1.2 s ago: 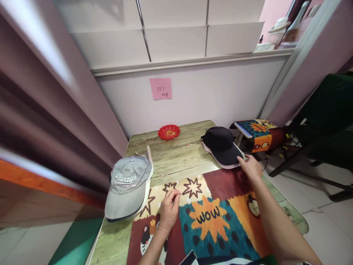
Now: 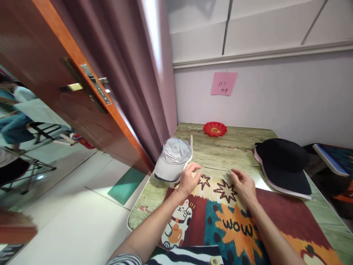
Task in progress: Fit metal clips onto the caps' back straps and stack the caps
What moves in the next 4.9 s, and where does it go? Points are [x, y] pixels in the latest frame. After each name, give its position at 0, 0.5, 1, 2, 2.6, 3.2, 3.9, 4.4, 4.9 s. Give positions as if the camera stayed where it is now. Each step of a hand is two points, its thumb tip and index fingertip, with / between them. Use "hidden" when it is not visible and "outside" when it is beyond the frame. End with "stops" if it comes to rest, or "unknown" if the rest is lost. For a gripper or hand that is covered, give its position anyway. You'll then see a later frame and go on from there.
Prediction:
gray "Always" cap: [173, 158] [173, 158] [173, 158] [216, 184] [226, 167] [221, 176] [217, 181] [220, 181] [221, 180]
left hand: [200, 173]/[201, 170] [175, 144]/[174, 142] [171, 140]/[170, 141] unknown
right hand: [232, 172]/[232, 171] [222, 176]/[219, 176] [222, 176]/[220, 175] [232, 163]/[227, 159] [247, 163]/[246, 159] [250, 163]/[248, 163] [221, 162]/[222, 169] [225, 161]/[226, 168] [229, 160]/[227, 167]

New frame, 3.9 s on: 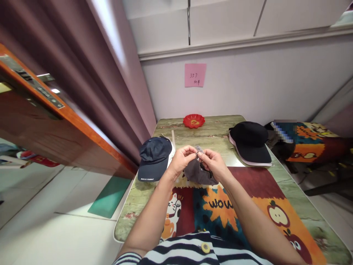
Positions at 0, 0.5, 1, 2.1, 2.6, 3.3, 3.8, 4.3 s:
left hand: [198, 155]/[197, 154] [203, 156]/[202, 153] [200, 155]/[198, 151] [201, 156]/[198, 150] [202, 157]/[200, 151] [200, 159]/[198, 153] stops
right hand: [199, 152]/[201, 158] [202, 150]/[204, 157] [205, 149]/[205, 156] [202, 150]/[205, 157] [202, 153]/[205, 159] [202, 154]/[202, 154] [200, 156]/[200, 154] [198, 160]/[197, 155]

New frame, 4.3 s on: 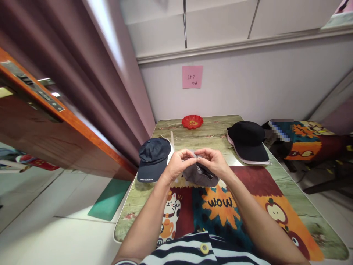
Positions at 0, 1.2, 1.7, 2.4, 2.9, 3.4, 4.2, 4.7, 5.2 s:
left hand: [199, 160]/[195, 159] [197, 161]/[195, 161] [201, 159]/[197, 160] [199, 156]/[195, 156] [200, 158]/[198, 158] [204, 160]/[199, 156] [202, 159]/[203, 156] [199, 161]/[197, 156] [195, 158]/[192, 154]
right hand: [196, 160]/[194, 155] [201, 158]/[198, 156] [201, 155]/[203, 157] [198, 149]/[203, 153] [197, 154]/[204, 156] [199, 154]/[204, 156] [202, 157]/[204, 156] [196, 164]/[195, 156] [194, 162]/[195, 157]

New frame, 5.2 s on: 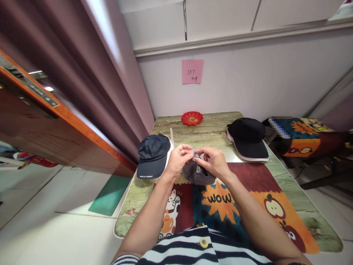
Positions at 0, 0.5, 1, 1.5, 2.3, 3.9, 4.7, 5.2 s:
gray "Always" cap: [198, 170] [198, 170] [199, 171] [199, 171] [198, 168] hidden [196, 166] [256, 91]
left hand: [195, 155]/[192, 151] [193, 158]/[194, 153] [189, 157]/[190, 149] [198, 156]/[197, 157] [196, 160]/[194, 160] unknown
right hand: [194, 159]/[195, 154] [196, 158]/[196, 154] [196, 160]/[196, 158] [198, 160]/[195, 156] [200, 156]/[203, 160] unknown

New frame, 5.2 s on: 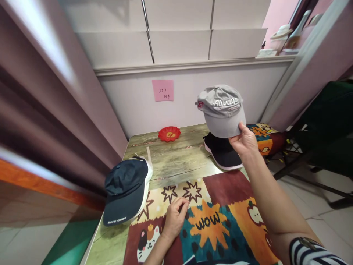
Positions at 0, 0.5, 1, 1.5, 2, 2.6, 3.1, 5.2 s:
gray "Always" cap: [222, 110] [223, 146] [225, 146] [221, 146] [222, 151] stops
navy baseball cap: [125, 189] [125, 189] [125, 189] [125, 189] [125, 189] [129, 189] [130, 188] [180, 198]
left hand: [189, 202]/[191, 207] [188, 203]/[190, 206] [188, 203]/[190, 207] [188, 203]/[190, 207] [189, 207]/[192, 210] [119, 171]/[115, 169] [121, 171]/[121, 171] [150, 185]/[162, 182]
right hand: [237, 125]/[237, 122] [237, 155]/[238, 154] [242, 155]/[256, 155] [220, 156]/[235, 149] [218, 156]/[238, 149] [187, 181]/[188, 176] [187, 182]/[187, 177] [197, 165]/[192, 167]

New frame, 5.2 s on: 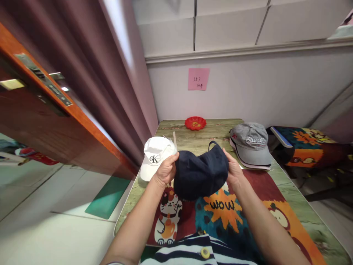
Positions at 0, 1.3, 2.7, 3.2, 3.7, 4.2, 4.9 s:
navy baseball cap: [201, 173] [201, 175] [194, 173] [192, 173] [194, 175] [196, 175] [196, 177]
left hand: [180, 153]/[188, 155] [196, 163]/[198, 161] [188, 161]/[187, 155] [190, 164]/[189, 157] [192, 169]/[193, 163] [193, 170]/[192, 164] [194, 172]/[195, 168]
right hand: [221, 149]/[216, 150] [214, 162]/[210, 149] [197, 159]/[195, 166] [196, 163]/[195, 170] [193, 165]/[197, 174] [201, 168]/[202, 173] [201, 162]/[199, 172]

